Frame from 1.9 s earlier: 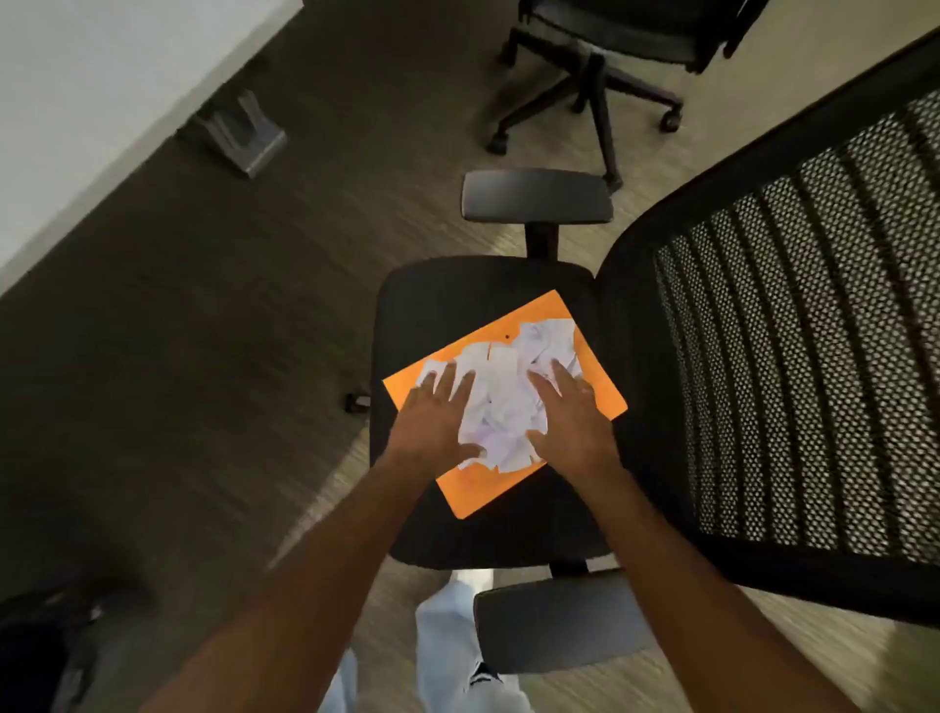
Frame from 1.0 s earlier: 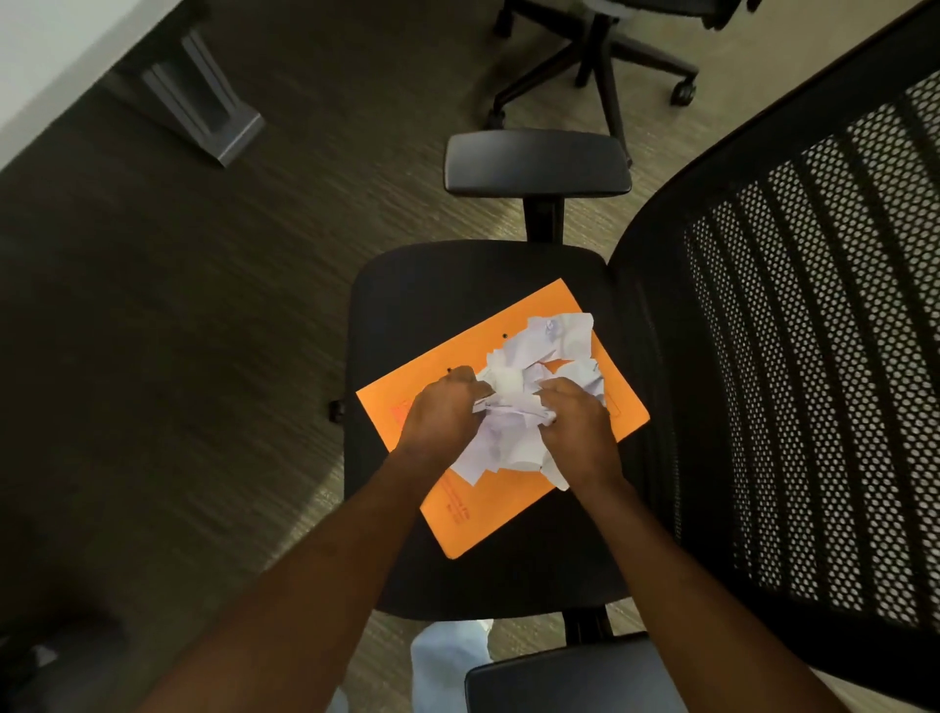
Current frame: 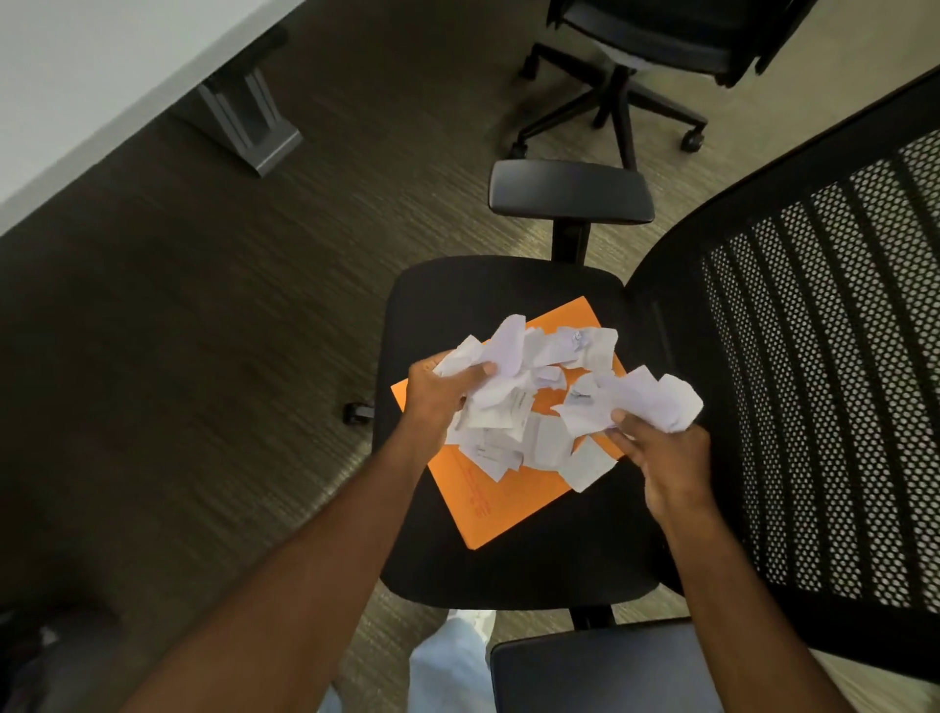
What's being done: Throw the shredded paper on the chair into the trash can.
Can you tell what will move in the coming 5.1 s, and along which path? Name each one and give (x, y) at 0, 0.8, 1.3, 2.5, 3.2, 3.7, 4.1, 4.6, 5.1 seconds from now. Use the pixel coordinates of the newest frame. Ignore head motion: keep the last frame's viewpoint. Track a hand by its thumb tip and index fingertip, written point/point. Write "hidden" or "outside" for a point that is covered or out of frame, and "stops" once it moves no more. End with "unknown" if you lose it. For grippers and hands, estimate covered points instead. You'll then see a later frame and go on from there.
bunch of white paper scraps: (485, 357) (185, 410) outside (6, 673) stops
bunch of white paper scraps: (632, 400) (353, 364) outside outside stops
bunch of white paper scraps: (495, 437) (495, 437) (495, 437) (495, 437) (495, 437) (495, 437) (495, 437) (501, 418) (509, 396)
bunch of white paper scraps: (576, 350) (576, 350) (576, 350) (576, 350) (576, 350) (576, 350) (576, 350) (556, 368) (548, 382)
left hand: (496, 364)/(482, 357) (145, 413)/(135, 412) outside outside (87, 503)/(24, 456) (439, 450)/(428, 365) (496, 486)/(531, 390) (484, 451)/(513, 407) (492, 400)/(516, 389)
right hand: (611, 415)/(635, 391) (327, 384)/(340, 355) outside outside (110, 463)/(106, 393) (483, 378)/(489, 324) (596, 444)/(567, 340) (552, 422)/(528, 350) (558, 376)/(546, 369)

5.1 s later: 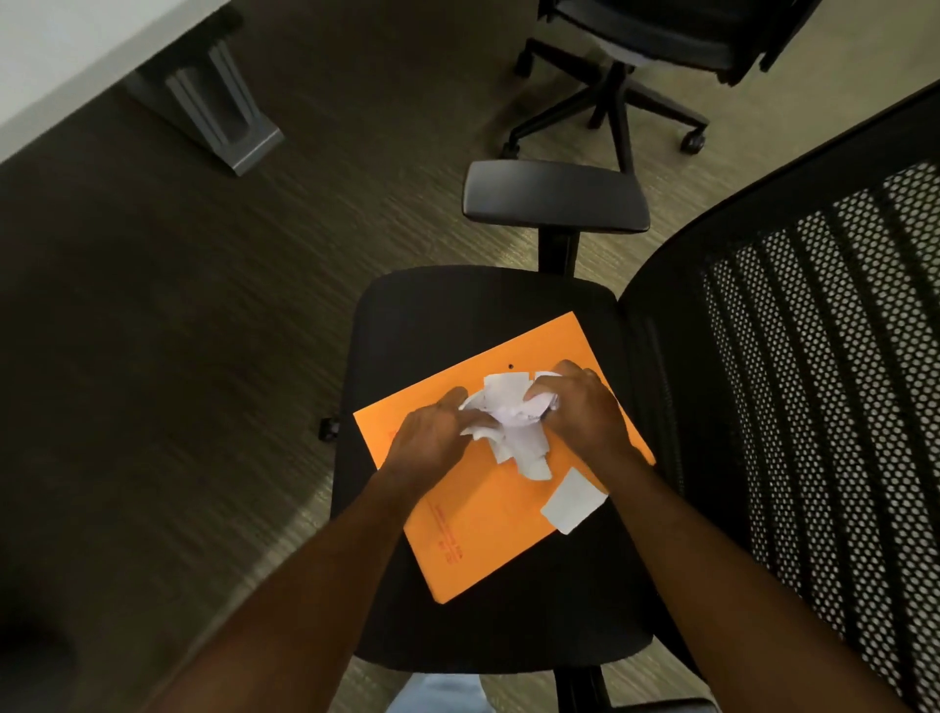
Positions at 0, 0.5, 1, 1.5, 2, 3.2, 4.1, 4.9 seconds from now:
bunch of white paper scraps: (488, 423) (442, 416) (361, 465) outside outside outside outside hidden
bunch of white paper scraps: (532, 407) (561, 402) (547, 412) (258, 455) outside outside outside hidden
left hand: (467, 429)/(494, 417) (446, 423)/(465, 415) (355, 480)/(372, 468) (8, 592)/(31, 580) outside outside outside (424, 451)/(429, 378)
right hand: (542, 403)/(528, 394) (552, 405)/(553, 386) (525, 421)/(526, 406) (196, 482)/(190, 469) outside outside outside (508, 421)/(502, 382)

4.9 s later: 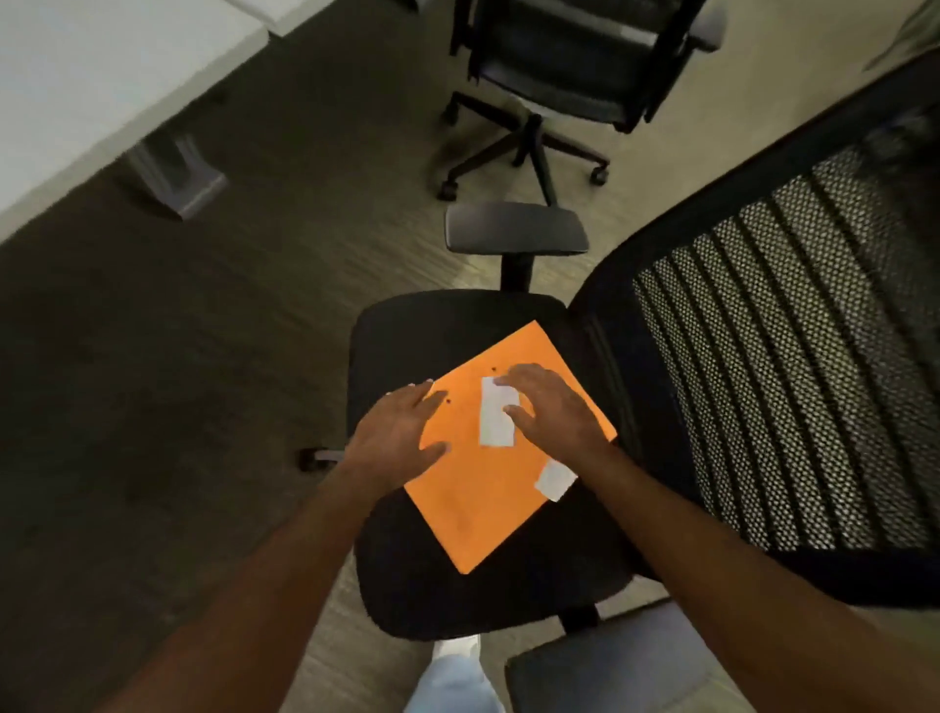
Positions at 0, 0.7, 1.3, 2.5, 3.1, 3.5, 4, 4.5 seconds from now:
white paper strip: (498, 412) (508, 407) (464, 411) outside outside hidden hidden hidden
square white paper scrap: (555, 479) (558, 474) (509, 434) outside outside hidden hidden hidden
left hand: (447, 442)/(442, 382) (490, 414)/(501, 368) (468, 423)/(455, 418) outside outside outside outside outside
right hand: (510, 409)/(501, 378) (563, 485)/(555, 449) (516, 438)/(519, 437) outside outside outside outside outside

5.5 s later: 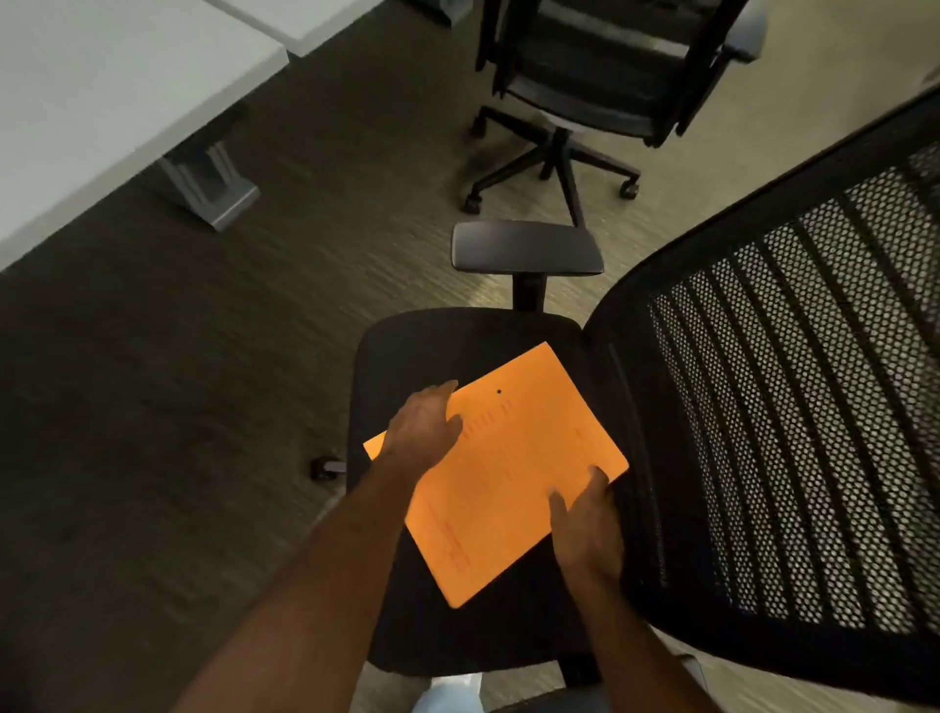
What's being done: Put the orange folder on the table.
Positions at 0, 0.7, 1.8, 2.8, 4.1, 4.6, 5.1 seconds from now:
orange folder: (496, 470) (462, 476) hidden outside outside stops
left hand: (460, 416)/(450, 379) (381, 431)/(378, 427) unknown
right hand: (552, 491)/(595, 471) (526, 490)/(542, 473) outside outside outside unknown

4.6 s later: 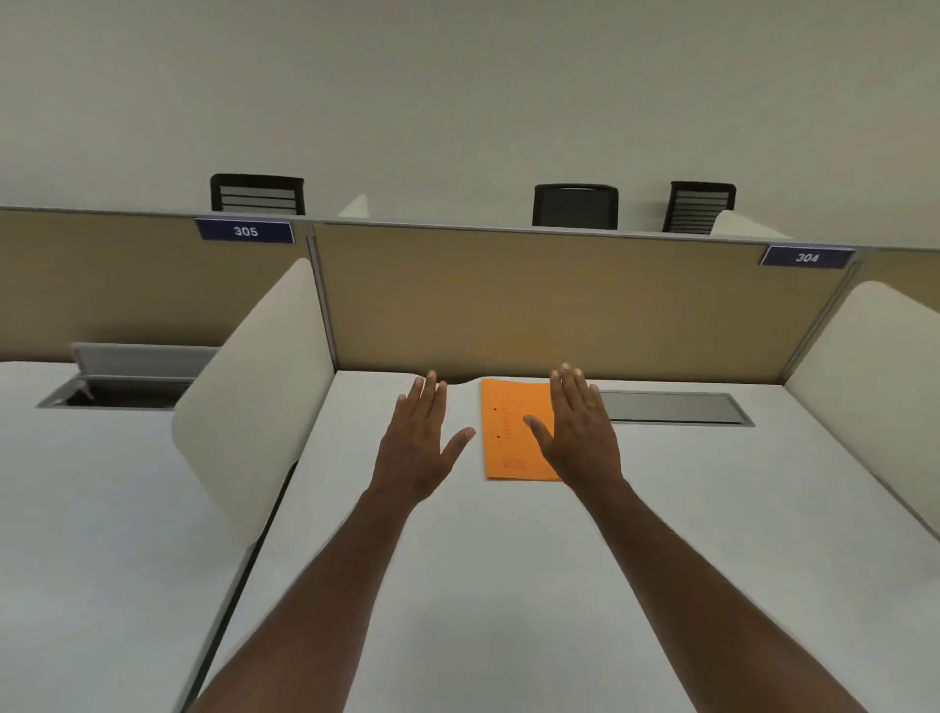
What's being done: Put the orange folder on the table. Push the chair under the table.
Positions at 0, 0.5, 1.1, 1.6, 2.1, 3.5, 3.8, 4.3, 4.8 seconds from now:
left hand: (468, 429)/(438, 384) (488, 558)/(440, 474) outside outside unknown
right hand: (530, 417)/(561, 375) (553, 540)/(596, 468) outside outside unknown

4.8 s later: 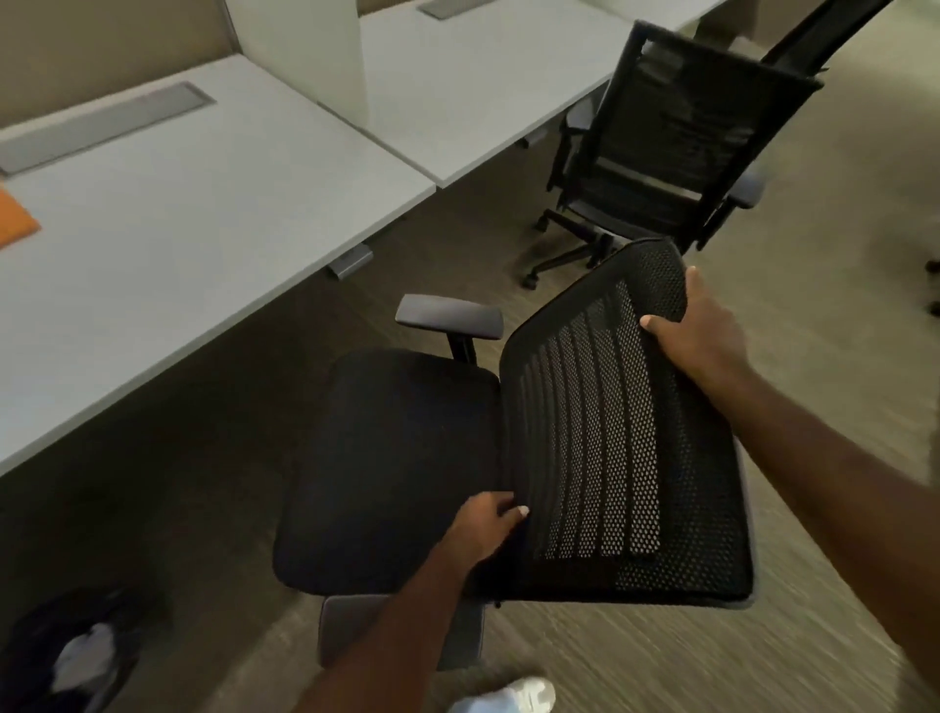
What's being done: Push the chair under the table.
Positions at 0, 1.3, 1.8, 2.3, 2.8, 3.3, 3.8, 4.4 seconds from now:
black mesh office chair: (507, 463) (311, 506) (279, 545) (284, 559) (217, 514) (147, 439) (112, 385) (120, 366)
left hand: (520, 508)/(515, 502) (404, 469)/(399, 497) (275, 603)/(272, 648) (252, 649)/(244, 639) (130, 567)/(138, 583) (10, 420)/(26, 458) outside outside
right hand: (642, 317)/(695, 267) (368, 445)/(401, 444) (246, 600)/(304, 602) (333, 564)/(348, 559) (233, 493)/(274, 507) (119, 372)/(167, 391) (70, 299)/(121, 320) (57, 287)/(106, 312)

